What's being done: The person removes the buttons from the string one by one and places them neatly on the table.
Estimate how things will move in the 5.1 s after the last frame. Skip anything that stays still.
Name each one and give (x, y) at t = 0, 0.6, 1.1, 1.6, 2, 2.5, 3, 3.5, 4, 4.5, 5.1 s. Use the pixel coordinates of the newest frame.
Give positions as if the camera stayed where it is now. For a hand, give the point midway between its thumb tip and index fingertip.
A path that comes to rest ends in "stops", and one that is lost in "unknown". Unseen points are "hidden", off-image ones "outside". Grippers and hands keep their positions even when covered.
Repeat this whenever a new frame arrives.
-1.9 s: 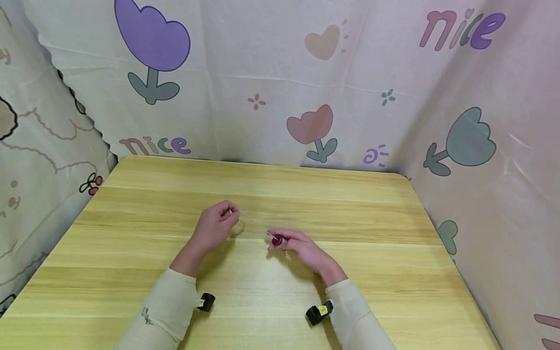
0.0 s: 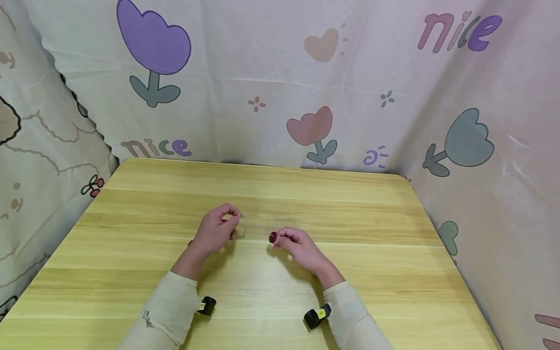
dark red button: (273, 237) (273, 238) (272, 237) (273, 238) (273, 238) (272, 238) (272, 239) (272, 240) (270, 240) (266, 238) (259, 234)
thin string: (245, 230) (251, 232) (252, 232) (259, 230) (259, 231) (255, 233) (257, 236) (260, 235) (261, 236) (258, 236) (264, 237)
left hand: (232, 220) (242, 232) (241, 230) (253, 234) (254, 235) (259, 239) (262, 240) (264, 241) (269, 246) (263, 243) (256, 240)

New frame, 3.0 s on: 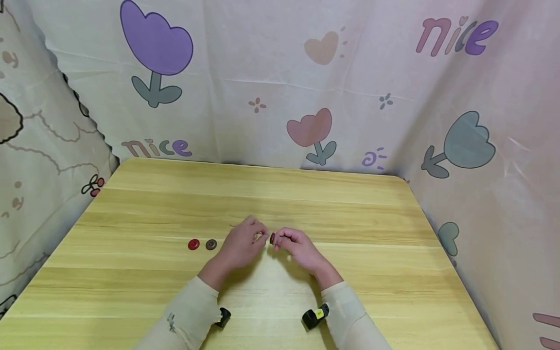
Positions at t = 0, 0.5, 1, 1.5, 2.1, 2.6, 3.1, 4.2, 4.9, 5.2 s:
dark red button: (272, 238) (272, 240) (270, 240) (266, 237) (259, 234) (254, 232) (249, 230) (234, 224) (225, 221) (220, 221)
thin string: (257, 235) (260, 235) (261, 236) (258, 235) (264, 237) (262, 235) (258, 234) (249, 229) (246, 228) (244, 229)
left hand: (262, 240) (264, 241) (269, 246) (263, 243) (256, 239) (251, 237) (244, 235) (229, 229) (219, 226) (214, 226)

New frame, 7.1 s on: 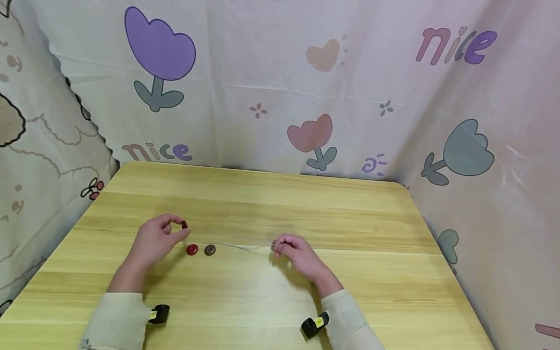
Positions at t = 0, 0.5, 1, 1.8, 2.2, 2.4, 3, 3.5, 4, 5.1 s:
dark red button: (185, 226) (178, 238) (176, 243) (177, 245) (176, 245) (176, 245) hidden hidden hidden (177, 245)
thin string: (240, 247) (239, 247) (240, 246) (240, 245) (240, 245) (240, 245) (240, 245) (240, 245) (241, 246) (267, 243)
left hand: (178, 228) (171, 242) (170, 248) (170, 250) (170, 250) (169, 249) (189, 230) (209, 225) (225, 225) (257, 242)

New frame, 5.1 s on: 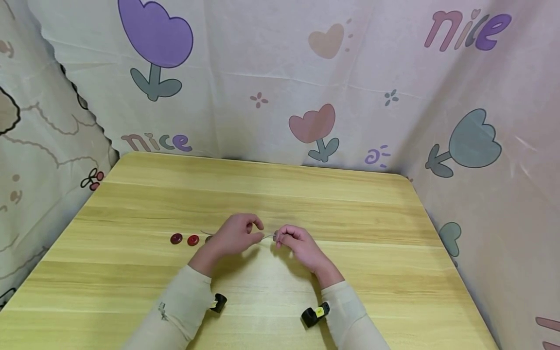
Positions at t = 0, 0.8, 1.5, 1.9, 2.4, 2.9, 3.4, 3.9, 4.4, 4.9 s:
light gray-brown button: (276, 235) (277, 236) (277, 238) (277, 238) (273, 238) (265, 235) (256, 231) (248, 227) (239, 224) (230, 222)
thin string: (267, 236) (263, 234) (221, 237) (221, 236) (221, 236) (260, 236) (267, 235) (261, 232) (255, 229) (250, 228)
left hand: (257, 235) (262, 241) (267, 240) (273, 243) (270, 243) (261, 241) (252, 236) (243, 231) (233, 229) (224, 226)

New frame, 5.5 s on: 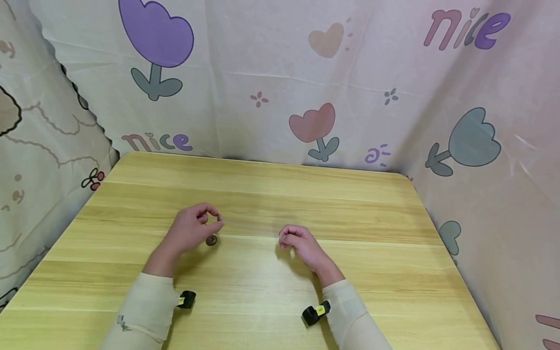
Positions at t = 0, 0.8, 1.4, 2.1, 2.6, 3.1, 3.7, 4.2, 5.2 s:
light gray-brown button: (220, 219) (206, 216) (201, 215) (185, 215) (192, 230) (200, 244) (206, 257) (207, 257) hidden
left hand: (213, 222) (200, 219) (194, 218) (178, 217) (185, 234) (193, 250) (198, 263) (201, 262) (230, 240)

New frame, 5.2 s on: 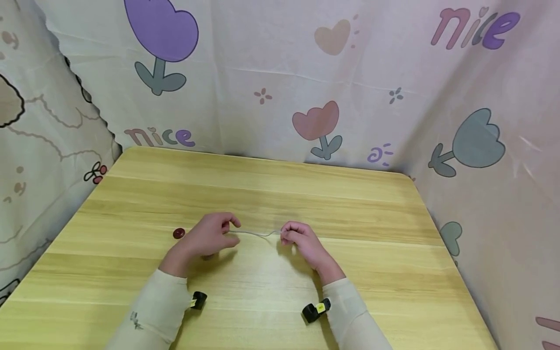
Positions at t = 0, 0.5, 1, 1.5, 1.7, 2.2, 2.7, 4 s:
thin string: (246, 232) (261, 236) (271, 234) stops
left hand: (232, 237) (251, 234) (262, 233) (269, 235) (267, 236) (263, 230) (263, 231) (266, 236)

